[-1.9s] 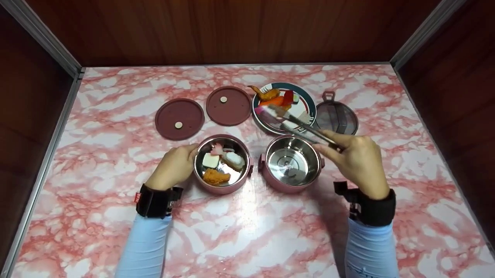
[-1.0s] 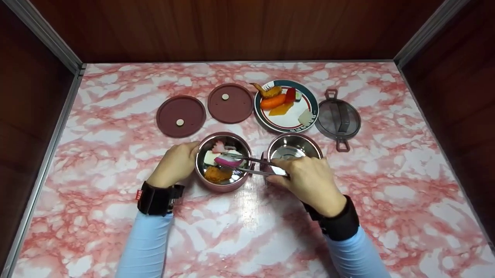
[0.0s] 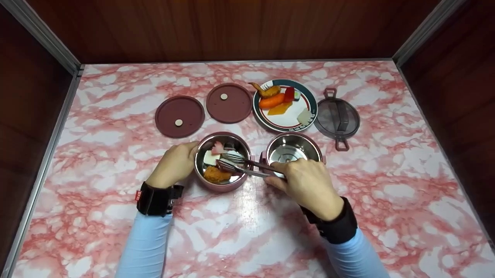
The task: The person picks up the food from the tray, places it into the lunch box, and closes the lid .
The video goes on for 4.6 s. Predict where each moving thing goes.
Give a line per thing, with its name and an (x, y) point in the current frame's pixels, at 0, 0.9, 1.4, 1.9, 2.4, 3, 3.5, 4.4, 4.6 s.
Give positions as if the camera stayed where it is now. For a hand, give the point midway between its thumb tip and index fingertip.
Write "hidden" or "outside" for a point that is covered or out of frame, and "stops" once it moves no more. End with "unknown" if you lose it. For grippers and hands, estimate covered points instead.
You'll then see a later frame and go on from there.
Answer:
metal tongs: (251, 168) (250, 168) (252, 164) (253, 164) (316, 115) (322, 112) (306, 108) (316, 110) (317, 112)
right hand: (274, 176) (269, 170) (275, 171) (277, 170) (335, 123) (334, 120) (321, 116) (330, 118) (328, 119)

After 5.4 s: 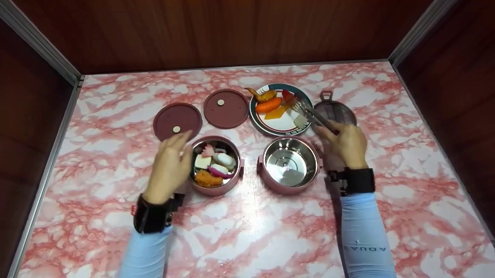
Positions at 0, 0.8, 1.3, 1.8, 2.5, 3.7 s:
metal tongs: (313, 116) (331, 147) (318, 162) (327, 148) (298, 96) (291, 92)
red meat slice: (288, 97) (284, 139) (276, 164) (278, 169) stops
left hand: (198, 136) (271, 155) stops
right hand: (325, 122) (354, 149) (336, 162) (342, 149) (317, 96) (308, 91)

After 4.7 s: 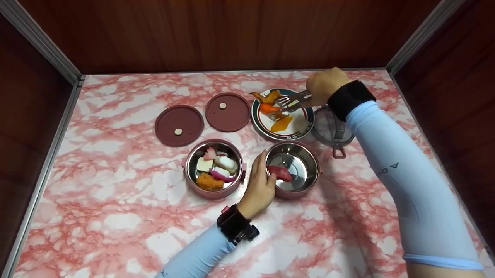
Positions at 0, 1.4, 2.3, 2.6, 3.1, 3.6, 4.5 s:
metal tongs: (292, 103) (323, 109) (311, 150) (307, 151) (314, 122) (303, 108) (288, 95)
orange sausage: (272, 109) (298, 117) (287, 162) stops
right hand: (313, 101) (352, 108) (335, 149) (334, 148) (334, 124) (325, 108) (307, 95)

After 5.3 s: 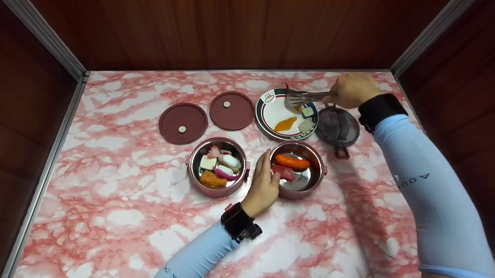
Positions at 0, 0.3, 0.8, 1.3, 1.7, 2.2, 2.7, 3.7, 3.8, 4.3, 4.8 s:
metal tongs: (311, 97) (310, 99) (310, 99) (325, 101) (339, 145) (335, 174) (334, 160) (324, 175) (322, 176) (339, 140) (333, 125)
fried chicken wing: (295, 99) (292, 104) (290, 104) (294, 97) (303, 137) (300, 176) (307, 165) (298, 182) stops
right hand: (330, 99) (332, 101) (332, 102) (347, 107) (368, 149) (357, 176) (357, 164) (345, 179) (343, 181) (356, 141) (349, 130)

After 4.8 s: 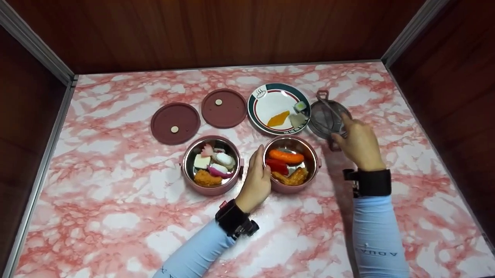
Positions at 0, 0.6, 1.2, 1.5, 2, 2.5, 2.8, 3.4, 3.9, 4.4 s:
metal tongs: (325, 117) (315, 119) stops
right hand: (341, 121) (331, 124) stops

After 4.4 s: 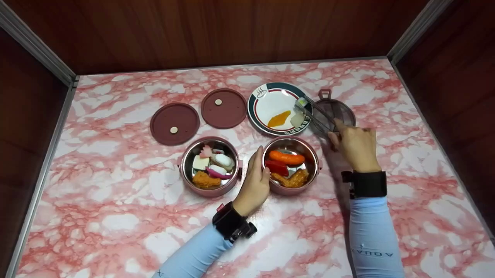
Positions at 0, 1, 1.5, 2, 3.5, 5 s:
metal tongs: (319, 116) (327, 121) (326, 160) (317, 159) (317, 128) (318, 123)
green-centered sushi roll: (302, 103) (303, 104) (294, 146) stops
right hand: (335, 124) (345, 130) (347, 168) (339, 171) (333, 135) (336, 133)

